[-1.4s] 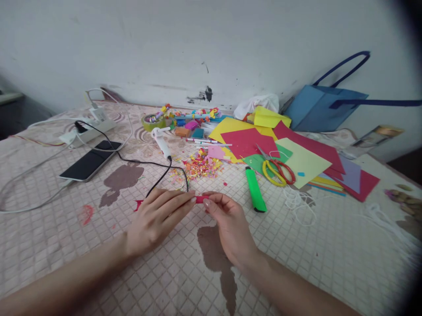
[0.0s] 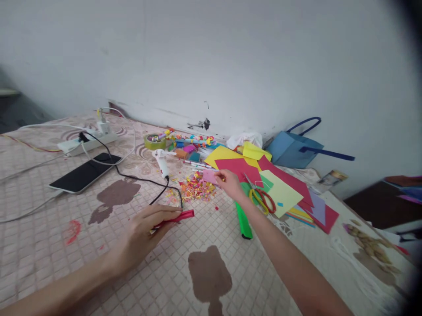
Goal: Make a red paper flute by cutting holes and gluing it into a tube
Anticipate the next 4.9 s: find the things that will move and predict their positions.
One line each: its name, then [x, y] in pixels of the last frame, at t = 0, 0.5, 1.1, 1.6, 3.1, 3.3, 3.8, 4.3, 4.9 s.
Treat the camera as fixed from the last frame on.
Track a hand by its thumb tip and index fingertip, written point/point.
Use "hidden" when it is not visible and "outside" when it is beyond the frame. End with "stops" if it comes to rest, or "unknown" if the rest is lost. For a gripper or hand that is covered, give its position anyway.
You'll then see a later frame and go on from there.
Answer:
red paper tube with holes: [173, 219] [169, 220] [169, 222] [170, 222] [172, 228] [173, 229] [172, 232] stops
white marker pen: [194, 163] [194, 163] [226, 210] [224, 210] [228, 220] [228, 219] [221, 226] stops
left hand: [174, 220]/[180, 216] [173, 221]/[179, 216] [172, 220]/[180, 215] [172, 222]/[179, 217] [176, 228]/[185, 222] [176, 229]/[184, 224] [177, 231]/[186, 228] [179, 235]/[186, 233] [180, 237]/[187, 228]
right hand: [211, 176]/[211, 172] [201, 164]/[203, 159] [230, 206]/[231, 207] [210, 216]/[210, 220] [226, 216]/[214, 219] [226, 215]/[215, 219] [213, 222]/[205, 225] [206, 230]/[204, 228] [210, 228]/[207, 226]

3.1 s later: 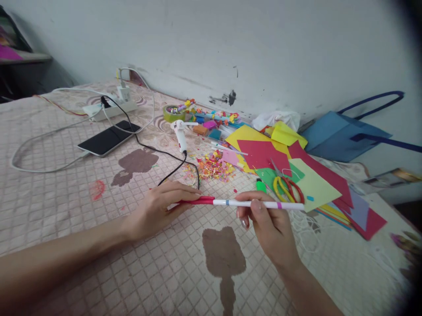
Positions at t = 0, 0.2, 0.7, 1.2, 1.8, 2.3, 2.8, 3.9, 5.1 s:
red paper tube with holes: [188, 202] [189, 203] [189, 206] [190, 208] [191, 208] [188, 210] [185, 216] [174, 228] [171, 235]
white marker pen: [257, 205] [257, 204] [246, 209] [244, 209] [248, 210] [244, 208] [239, 215] [235, 189] [210, 179]
left hand: [192, 202]/[202, 198] [192, 203]/[201, 199] [193, 206]/[204, 204] [195, 209]/[203, 209] [196, 211]/[204, 205] [194, 211]/[202, 210] [198, 216]/[207, 216] [208, 211]/[202, 212] unknown
right hand: [252, 200]/[237, 200] [252, 198]/[238, 201] [236, 204]/[225, 204] [225, 210]/[224, 208] [230, 209]/[228, 206] [228, 209]/[227, 205] [224, 214]/[224, 213] [220, 189]/[220, 190] [202, 185]/[202, 197]

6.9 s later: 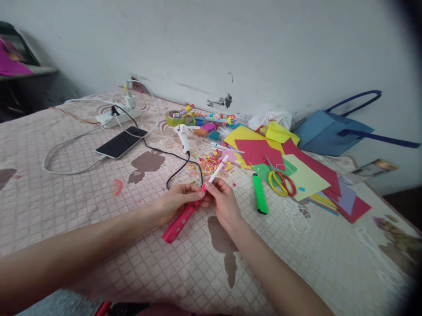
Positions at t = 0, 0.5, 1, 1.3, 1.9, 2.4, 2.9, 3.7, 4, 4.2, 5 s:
red paper tube with holes: [185, 215] [185, 216] [186, 215] [185, 214] [185, 214] [188, 208] [188, 207] [188, 200] [191, 196] [193, 196] [197, 182]
white marker pen: [214, 176] [214, 175] [216, 174] [214, 174] [217, 177] [221, 177] [223, 175] [231, 181] [236, 182] stops
right hand: [205, 182]/[207, 184] [205, 182]/[208, 186] [210, 178]/[210, 181] [208, 180]/[208, 185] [206, 183]/[209, 182] [210, 181]/[212, 180] [213, 181]/[214, 179] [226, 178]/[232, 175] [210, 190]/[211, 181] [207, 191]/[208, 187] [215, 184]/[217, 181]

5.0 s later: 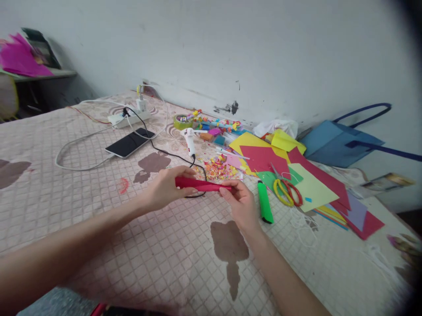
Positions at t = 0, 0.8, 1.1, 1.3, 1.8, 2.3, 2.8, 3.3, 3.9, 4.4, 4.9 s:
red paper tube with holes: [202, 185] [195, 185] [194, 186] [194, 186] [196, 187] [195, 185] [194, 183] [181, 175] [154, 161] [153, 162] [155, 165]
white hot glue gun: [189, 140] [189, 140] [189, 140] [189, 140] [189, 140] [189, 140] [189, 140] [189, 140] [188, 137] [200, 165] [191, 177]
left hand: [197, 191]/[195, 175] [202, 186]/[199, 184] [198, 183]/[198, 185] [197, 180]/[198, 183] [202, 188]/[201, 186] [202, 185]/[199, 187] [200, 186]/[199, 185] [186, 174]/[185, 177] [155, 156]/[160, 157] [158, 157]/[158, 161] [160, 162]/[160, 164]
right hand: [220, 189]/[222, 185] [207, 196]/[209, 190] [205, 199]/[202, 193] [206, 200]/[201, 194] [208, 200]/[202, 196] [207, 199]/[202, 198] [205, 198]/[204, 198] [191, 191]/[190, 189] [184, 142]/[189, 145] [193, 177]/[195, 188] [186, 189]/[186, 188]

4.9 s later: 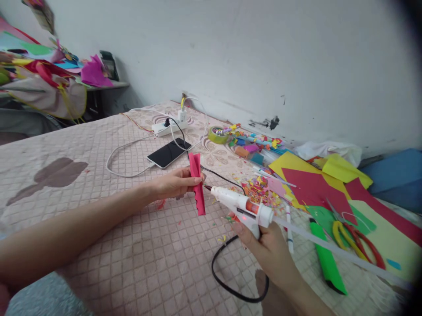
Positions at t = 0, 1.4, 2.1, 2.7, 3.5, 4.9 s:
white hot glue gun: [243, 209] [233, 213] [229, 221] [227, 225] [228, 230] [235, 165]
left hand: [204, 181]/[201, 182] [205, 192]/[205, 185] [205, 191]/[203, 186] [204, 189]/[202, 184] [200, 177]/[196, 173] [204, 181]/[200, 178]
right hand: [233, 221]/[228, 217] [229, 225]/[226, 226] [228, 228]/[228, 236] [226, 234]/[226, 242] [228, 242]/[225, 244] [239, 176]/[241, 171]

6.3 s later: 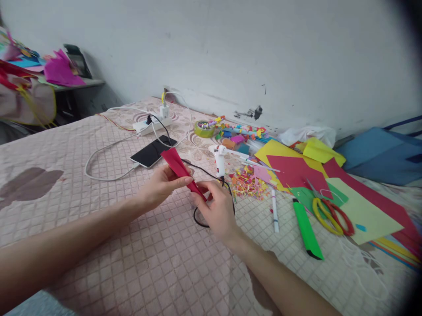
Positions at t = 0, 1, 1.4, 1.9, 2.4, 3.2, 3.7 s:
red paper tube with holes: [184, 175] [187, 177] [187, 177] [186, 176] [185, 175] [190, 187] [193, 192]
left hand: [194, 180]/[189, 175] [198, 188]/[193, 184] [196, 188]/[192, 184] [194, 181]/[191, 178] [187, 169]/[186, 169] [193, 182]/[191, 180] [191, 178]/[193, 176]
right hand: [194, 192]/[194, 190] [196, 189]/[195, 196] [195, 190]/[194, 193] [196, 191]/[195, 196] [199, 192]/[198, 199] [193, 195]/[194, 198] [194, 196]/[196, 202]

